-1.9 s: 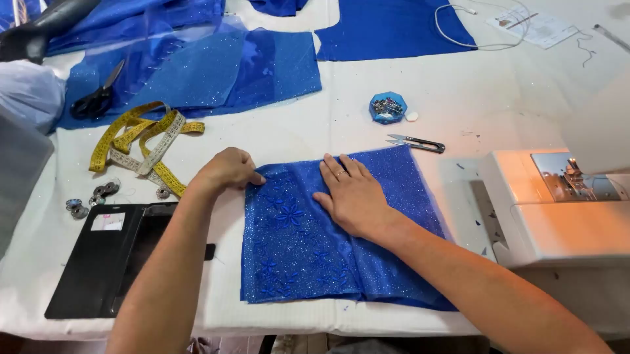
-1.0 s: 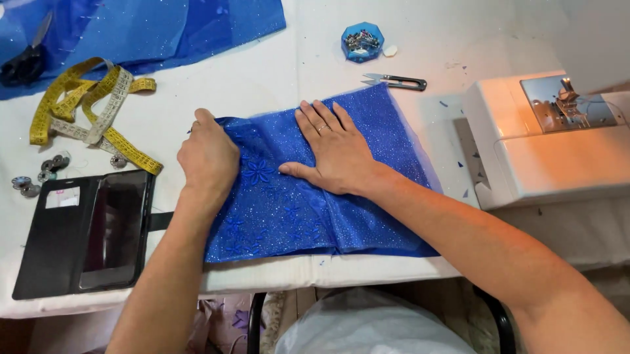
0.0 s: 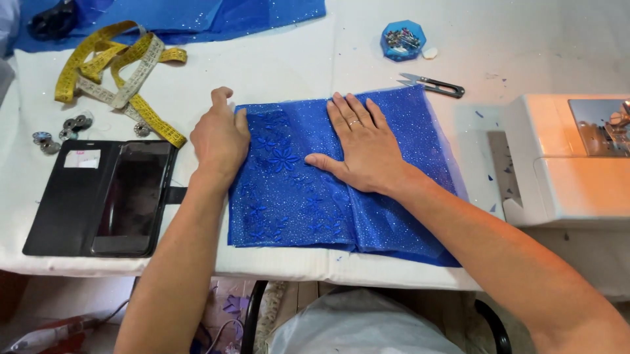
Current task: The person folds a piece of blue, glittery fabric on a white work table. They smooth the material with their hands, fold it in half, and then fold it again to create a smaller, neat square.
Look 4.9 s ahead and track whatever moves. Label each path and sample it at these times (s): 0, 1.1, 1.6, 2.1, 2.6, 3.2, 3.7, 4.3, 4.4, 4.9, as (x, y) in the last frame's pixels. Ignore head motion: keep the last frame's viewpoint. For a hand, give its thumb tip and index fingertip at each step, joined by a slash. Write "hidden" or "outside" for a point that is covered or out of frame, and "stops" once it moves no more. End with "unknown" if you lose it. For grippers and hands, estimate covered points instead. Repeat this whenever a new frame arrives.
left hand: (240, 115)/(227, 98) (246, 122)/(237, 125) (247, 121)/(237, 126) (340, 254)/(364, 227) (346, 233)/(349, 234) (350, 234)/(353, 234) (350, 234)/(352, 230) (352, 237)/(354, 235) stops
right hand: (306, 159)/(329, 106) (306, 160)/(329, 108) (324, 141)/(330, 106) (325, 144)/(329, 104) (322, 144)/(330, 109) stops

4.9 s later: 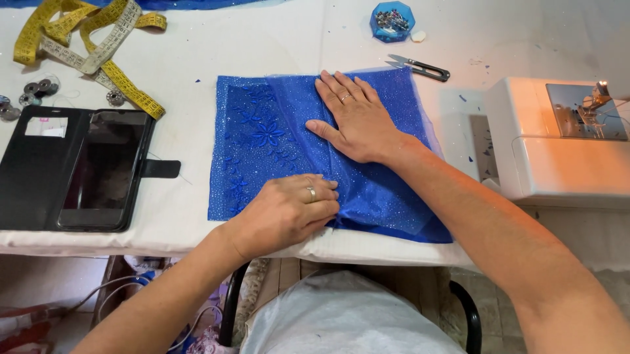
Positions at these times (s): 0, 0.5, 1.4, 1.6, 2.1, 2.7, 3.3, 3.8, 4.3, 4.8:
left hand: (339, 211)/(340, 212) (335, 217)/(337, 216) (324, 220)/(334, 219) (325, 222)/(334, 220) (322, 235)/(335, 230) (326, 229)/(338, 225) (324, 167)/(321, 121) (325, 168)/(331, 131) stops
right hand: (308, 123)/(318, 85) (308, 123)/(318, 86) (308, 126)/(318, 86) (307, 126)/(317, 85) (305, 129)/(317, 85) (320, 179)/(315, 84) (324, 180)/(316, 83) (328, 185)/(318, 83) stops

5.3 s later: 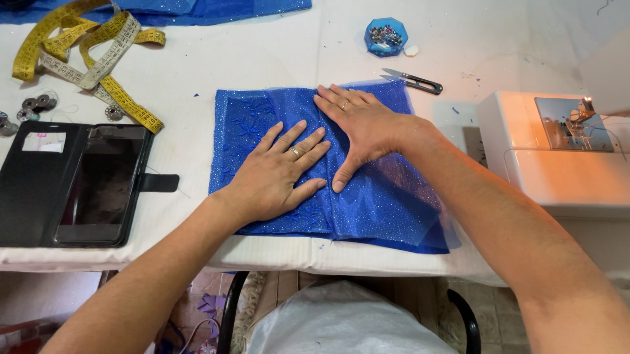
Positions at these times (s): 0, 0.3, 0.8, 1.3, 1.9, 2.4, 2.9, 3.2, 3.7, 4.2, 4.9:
left hand: (324, 183)/(328, 143) (324, 182)/(328, 143) (323, 183)/(330, 160) (322, 181)/(330, 159) (322, 183)/(329, 152) (335, 180)/(327, 156) (337, 200)/(327, 153) (337, 199)/(325, 154) (338, 197)/(328, 154) (339, 197)/(327, 156) (303, 166)/(308, 143)

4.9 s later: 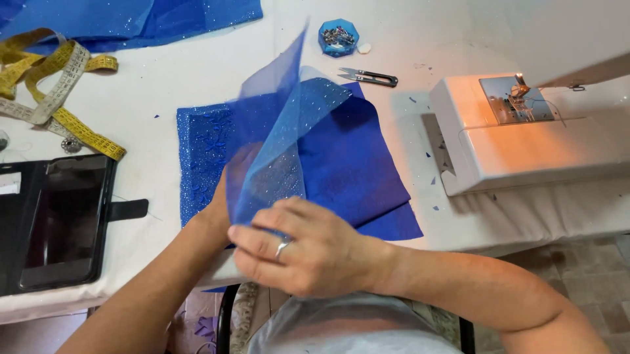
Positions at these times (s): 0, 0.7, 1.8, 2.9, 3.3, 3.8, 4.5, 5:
blue glittery layered fabric: (295, 162) (293, 168) (292, 168) stops
left hand: (274, 174)/(276, 150) (292, 177)/(288, 153) (294, 183)/(282, 153) (293, 183)/(270, 133) (253, 172)/(260, 149) (167, 140)/(222, 169) (174, 178)/(152, 130) (295, 247)/(325, 189)
right hand: (243, 252)/(244, 252) (349, 168)/(349, 160) (278, 154)/(276, 137) (285, 164)/(279, 120) (280, 182)/(276, 117) (279, 181)/(273, 116) (281, 183)/(272, 117) (286, 170)/(273, 115)

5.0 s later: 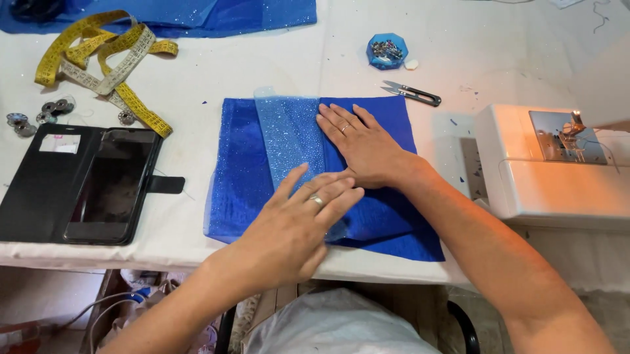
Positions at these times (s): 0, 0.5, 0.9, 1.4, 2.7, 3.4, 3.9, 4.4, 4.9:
left hand: (318, 247)/(358, 195) (268, 252)/(290, 210) (327, 245)/(340, 220) (323, 238)/(339, 218) (331, 232)/(334, 233) (329, 246)/(333, 243) (346, 249)/(337, 241) stops
right hand: (319, 172)/(316, 117) (312, 186)/(316, 116) (313, 185)/(317, 116) (313, 185)/(316, 116) (311, 171)/(318, 121) (315, 170)/(317, 115) stops

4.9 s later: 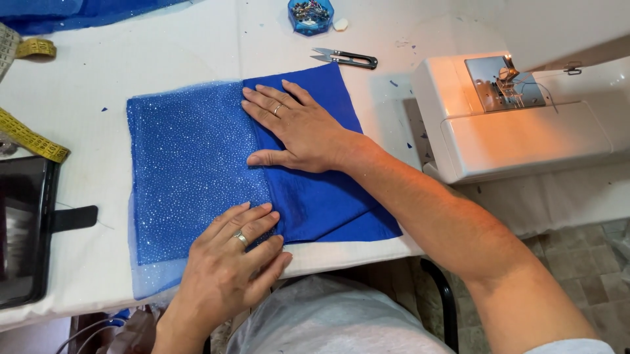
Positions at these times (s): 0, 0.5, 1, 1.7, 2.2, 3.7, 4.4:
blue glittery layered fabric: (262, 165) (261, 165) (260, 167) (258, 173) (252, 181) (248, 170) (270, 167)
left hand: (290, 250)/(280, 242) (289, 249)/(280, 242) (289, 234)/(287, 222) (353, 217)/(297, 226) (315, 277)/(279, 244) (363, 201)/(353, 198) (282, 187)/(262, 149)
right hand: (250, 162)/(240, 102) (250, 162)/(240, 101) (249, 160)/(238, 102) (252, 139)/(239, 103) (246, 178)/(235, 105) (335, 76)/(321, 69) (356, 134)/(365, 90)

